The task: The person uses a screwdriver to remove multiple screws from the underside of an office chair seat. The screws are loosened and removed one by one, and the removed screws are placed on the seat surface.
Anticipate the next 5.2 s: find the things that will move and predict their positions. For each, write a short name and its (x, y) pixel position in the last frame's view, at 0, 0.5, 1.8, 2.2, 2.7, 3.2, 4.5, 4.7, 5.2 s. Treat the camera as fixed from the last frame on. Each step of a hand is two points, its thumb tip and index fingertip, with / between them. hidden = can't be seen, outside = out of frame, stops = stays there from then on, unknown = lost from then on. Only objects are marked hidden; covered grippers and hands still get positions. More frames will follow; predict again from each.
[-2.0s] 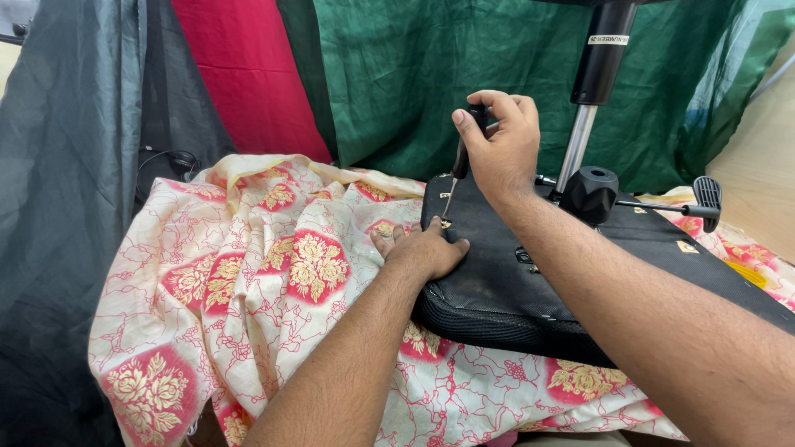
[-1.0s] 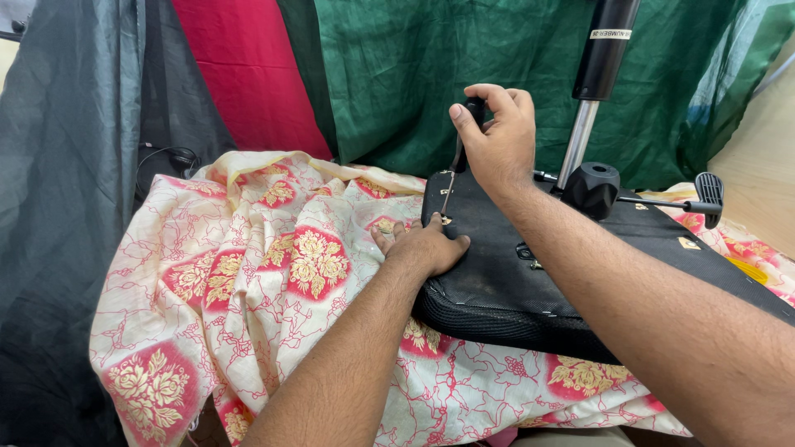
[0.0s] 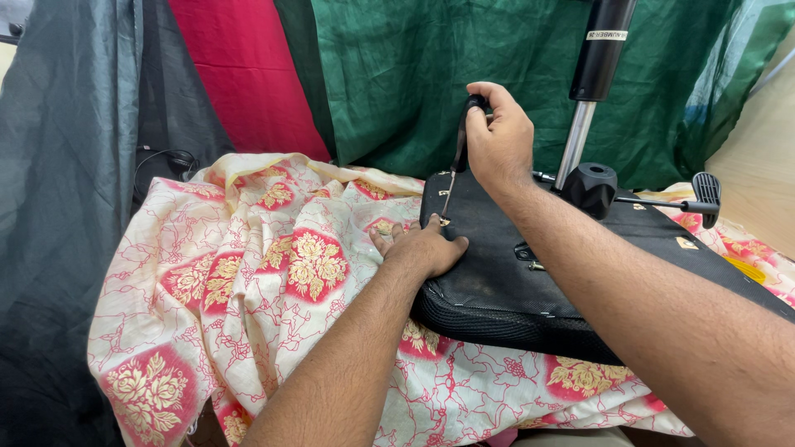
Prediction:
right hand: (471, 108)/(472, 86) (472, 107)/(476, 83) (462, 109)/(470, 90) (471, 110)/(471, 88) (466, 110)/(476, 80) (456, 112)/(466, 92) (463, 111)/(467, 85) (462, 110)/(464, 91) (471, 110)/(473, 89)

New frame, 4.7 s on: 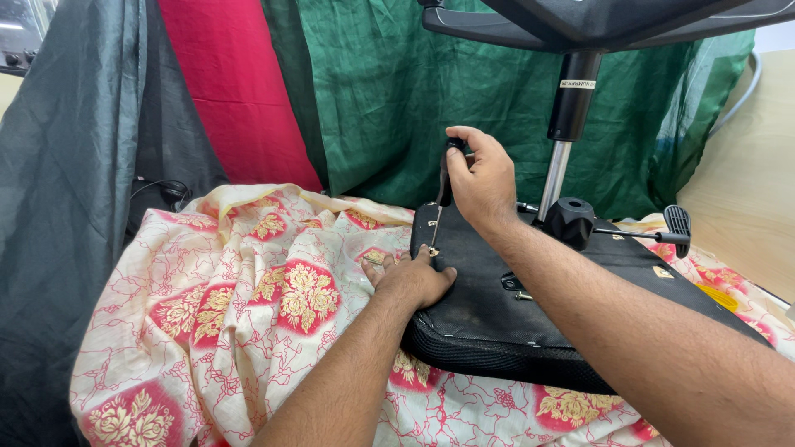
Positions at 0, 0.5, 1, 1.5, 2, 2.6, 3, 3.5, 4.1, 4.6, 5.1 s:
right hand: (450, 149)/(451, 131) (458, 149)/(459, 129) (450, 149)/(458, 133) (451, 152)/(459, 133) (452, 150)/(458, 130) (446, 151)/(457, 132) (457, 149)/(462, 127) (457, 152)/(463, 120) (459, 150)/(462, 121) (458, 148)/(463, 118) (458, 149)/(469, 118)

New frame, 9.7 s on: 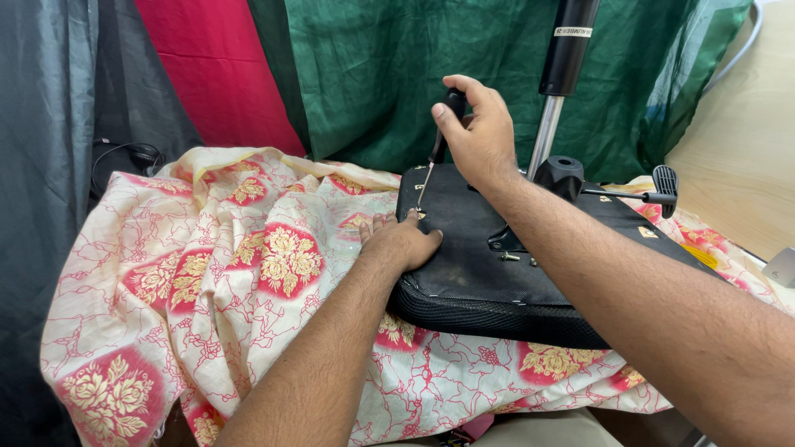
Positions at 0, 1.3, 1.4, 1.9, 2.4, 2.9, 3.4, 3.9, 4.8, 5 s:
black-handled screwdriver: (439, 148) (475, 194) stops
silver screw: (416, 211) hidden hidden hidden hidden hidden hidden hidden hidden (453, 220)
left hand: (439, 236)/(411, 211) (423, 209)/(428, 208) (420, 206)/(425, 204) (419, 216)/(414, 201) (415, 215)/(414, 206) (417, 214)/(420, 196) (418, 216)/(415, 202) (420, 216)/(415, 206) (430, 217)/(438, 203) (447, 222)/(450, 215)
right hand: (442, 108)/(448, 80) (471, 190)/(488, 172) (472, 189)/(490, 173) (476, 188)/(493, 175) stops

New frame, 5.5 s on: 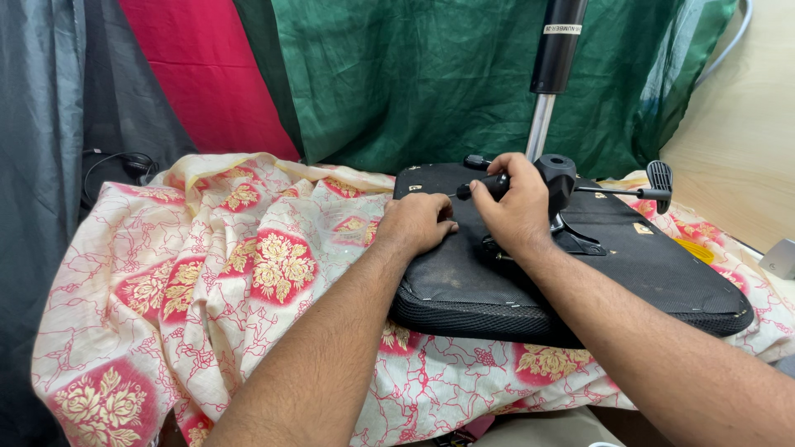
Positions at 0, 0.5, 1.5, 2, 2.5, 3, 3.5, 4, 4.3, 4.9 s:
black-handled screwdriver: (476, 190) (474, 145) (431, 114) (431, 119) (429, 126) stops
left hand: (456, 229)/(447, 217) (428, 212)/(412, 204) (432, 212)/(411, 198) (426, 199)/(406, 182) (425, 204)/(406, 186) stops
right hand: (477, 181)/(495, 168) (472, 123)/(491, 94) (420, 101)/(433, 63) (422, 107)/(430, 71) (417, 97)/(427, 82) (415, 98)/(425, 79) (426, 98)/(430, 72) (419, 93)/(426, 81) (424, 92)/(428, 77) (431, 96)/(441, 77)

